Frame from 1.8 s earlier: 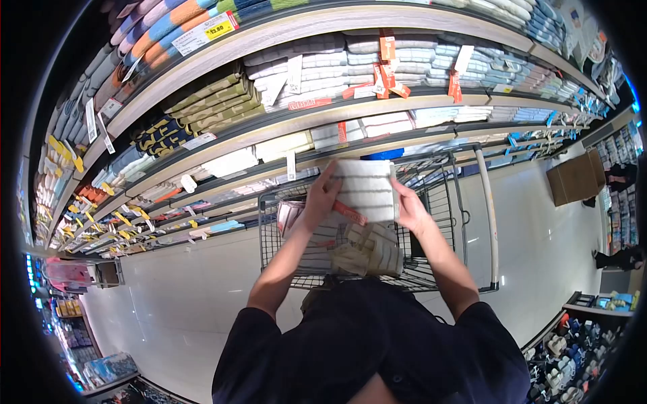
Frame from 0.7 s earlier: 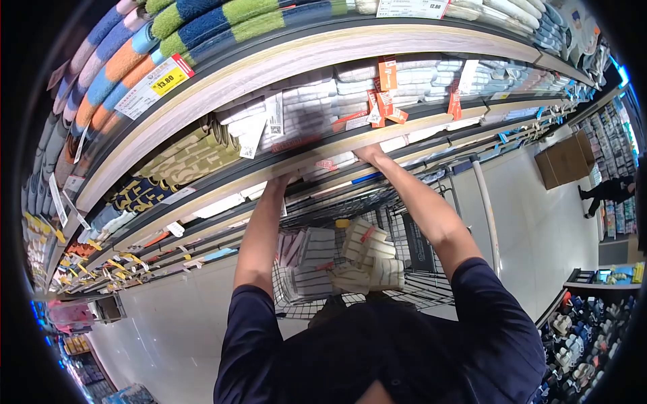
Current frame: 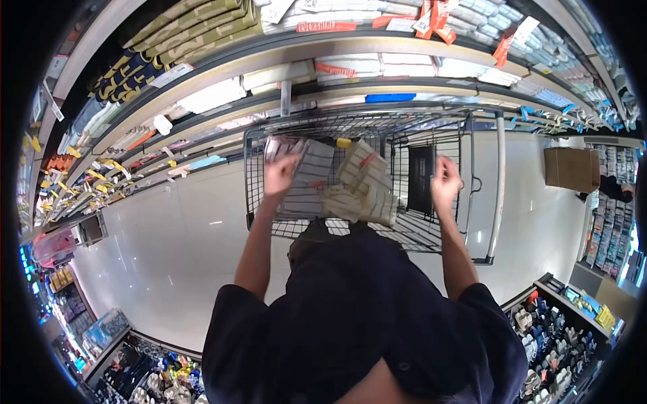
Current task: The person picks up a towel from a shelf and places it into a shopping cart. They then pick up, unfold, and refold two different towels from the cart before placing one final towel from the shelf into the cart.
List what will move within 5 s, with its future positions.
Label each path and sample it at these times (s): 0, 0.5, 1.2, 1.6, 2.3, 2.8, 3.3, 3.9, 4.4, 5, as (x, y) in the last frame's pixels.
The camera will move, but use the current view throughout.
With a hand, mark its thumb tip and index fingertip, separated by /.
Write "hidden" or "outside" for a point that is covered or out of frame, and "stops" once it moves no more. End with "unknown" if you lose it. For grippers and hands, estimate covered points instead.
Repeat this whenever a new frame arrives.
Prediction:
pink towel with maroon stripes: (282, 151) (282, 151) (282, 151) (282, 151) (320, 144) (331, 148) (335, 156) (350, 209) (305, 220) (355, 211)
wire shopping cart: (372, 182) (368, 180) (371, 175) (375, 173) (393, 175) (398, 175) (389, 164) (399, 160) stops
left hand: (292, 164)/(298, 158) (302, 217)/(307, 214) (294, 210)/(297, 205) (295, 185)/(296, 175) (320, 161)/(327, 142) (344, 153)/(334, 137) (322, 168)/(313, 162) (350, 175)/(345, 168) (318, 192)/(320, 175) (343, 196)/(335, 183)
right hand: (441, 161)/(441, 157) (484, 199)/(503, 192) (498, 197)/(494, 206) (502, 199)/(498, 205) (508, 198)/(505, 207) (514, 199)/(514, 202) (513, 199)/(516, 200) (478, 196)/(488, 188) (337, 197)/(340, 182) (359, 198)/(358, 182)

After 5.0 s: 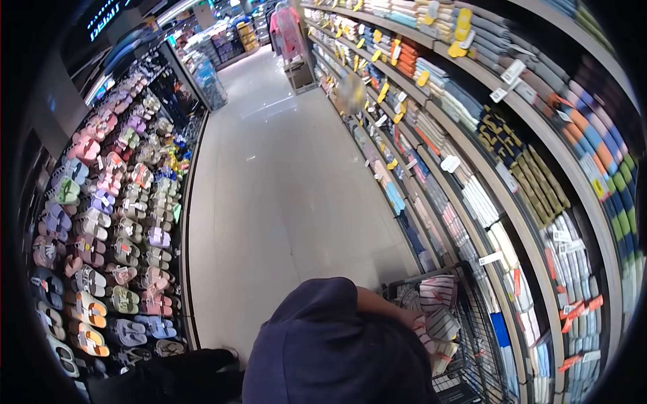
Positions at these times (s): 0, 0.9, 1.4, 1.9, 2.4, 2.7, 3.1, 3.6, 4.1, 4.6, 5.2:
pink towel with maroon stripes: (429, 338) (427, 360) (447, 371) (449, 371) (454, 382) (457, 370) (465, 371) (453, 377) (447, 377) (446, 385) (452, 383)
left hand: (423, 327)/(427, 317) (433, 352)/(445, 353) (461, 356)/(466, 358) (453, 354)/(459, 355) (461, 372)/(466, 382) (488, 347)/(493, 348) (487, 333)/(493, 329) (476, 348)/(480, 350) (461, 373)/(463, 376) (459, 382)/(462, 381) (457, 378)/(459, 379)
right hand: (421, 340)/(430, 335) (428, 370)/(439, 360) (443, 381)/(456, 372) (449, 381)/(466, 376) (446, 385)/(465, 383) (443, 394)/(452, 391) outside outside (458, 380)/(466, 381) (462, 385)/(460, 386) (468, 390)/(466, 390)

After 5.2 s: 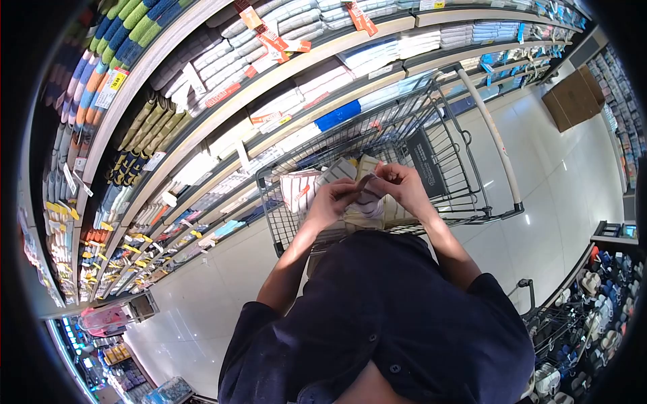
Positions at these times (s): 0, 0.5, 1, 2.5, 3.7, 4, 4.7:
pink towel with maroon stripes: (367, 199) (372, 202) (381, 187) (377, 176) (375, 198) (372, 195) (360, 213)
left hand: (358, 196)/(363, 190) (364, 201)/(367, 196) (349, 202)/(345, 204) (318, 183)/(320, 179) (329, 215)/(329, 208) (317, 193)/(317, 190) (322, 239)/(321, 237)
right hand: (374, 180)/(376, 181) (377, 184)/(376, 183) (417, 159)/(417, 154) (434, 152)/(436, 148) (421, 183)/(422, 178) (418, 167)/(418, 161) (401, 225)/(400, 219)

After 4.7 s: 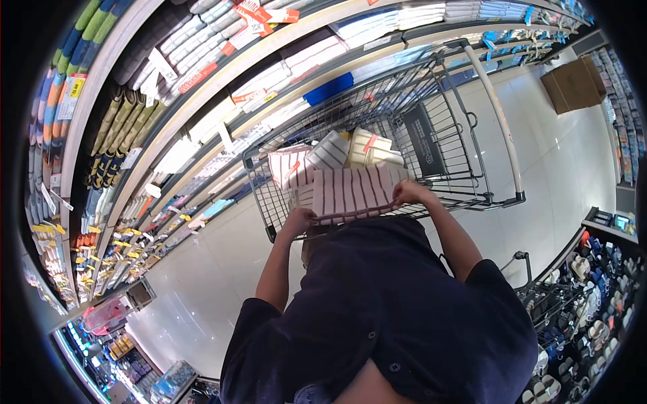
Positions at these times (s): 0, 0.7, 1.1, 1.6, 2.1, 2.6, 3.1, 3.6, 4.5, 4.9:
pink towel with maroon stripes: (354, 193) (350, 188) (349, 184) (348, 184) (351, 185) (349, 178) (345, 178) (335, 182) (277, 196) (289, 191)
left hand: (314, 221)/(313, 219) (313, 185)/(310, 183) (318, 174)/(318, 172) (321, 172)/(322, 170) (327, 174)/(330, 171) (309, 177)/(307, 175) (292, 187)/(292, 185) (283, 192)/(282, 185) (273, 179)/(281, 162) (275, 192)/(281, 169)
right hand: (397, 206)/(396, 199) (384, 174)/(387, 173) (380, 168)/(381, 167) (378, 171)/(379, 167) (378, 169)/(380, 166) (390, 168)/(391, 165) (402, 166)/(407, 164) (377, 148)/(382, 140) (269, 240)/(268, 228) (250, 186)/(252, 172)

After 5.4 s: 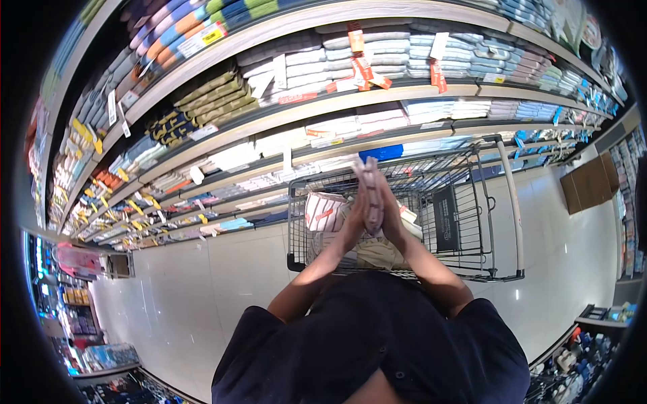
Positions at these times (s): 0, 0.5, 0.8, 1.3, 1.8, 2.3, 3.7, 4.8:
pink towel with maroon stripes: (371, 194) (370, 204) (364, 206) (353, 183) (370, 125) (378, 120) stops
left hand: (370, 196)/(366, 180) (393, 216)/(392, 192) (335, 191)/(331, 186) (327, 167)/(332, 166) (341, 110)/(337, 110) (367, 94)/(362, 92) (374, 122)/(375, 117) (323, 260)/(318, 265)
right hand: (378, 182)/(366, 171) (412, 186)/(382, 177) (405, 180)/(368, 177) (380, 186)/(373, 179) (392, 118)/(394, 119) (401, 116)/(405, 117) (401, 221)/(400, 219) (396, 262)/(398, 263)

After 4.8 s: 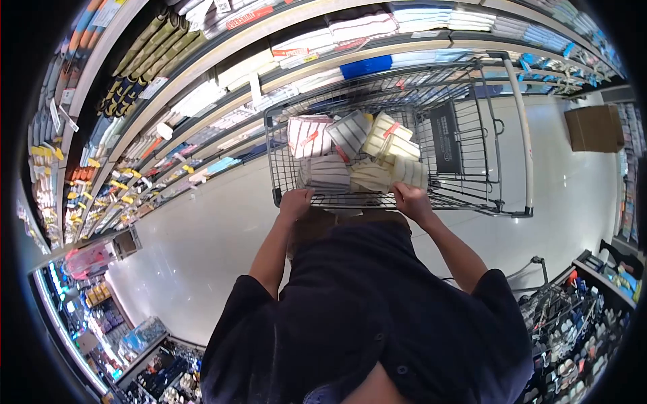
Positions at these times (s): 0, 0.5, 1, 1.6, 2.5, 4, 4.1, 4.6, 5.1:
wire shopping cart: (394, 139) (381, 149) (371, 151) (395, 153) (369, 139) (359, 150) (357, 149) (369, 145) (376, 146)
left hand: (313, 191)/(309, 197) (311, 194)/(305, 200) (298, 197)/(294, 202) (290, 199)/(285, 204) (289, 199)/(287, 203) (298, 190)/(299, 190) (294, 191)/(294, 192) (284, 198)/(282, 204) (283, 200)/(281, 205)
right hand: (395, 190)/(397, 191) (393, 187)/(396, 188) (379, 193)/(383, 191) (428, 208)/(428, 208) (431, 199)/(431, 201) (234, 290)/(226, 277) (257, 198)/(268, 192) (386, 179)/(389, 167) (383, 197)/(385, 192)

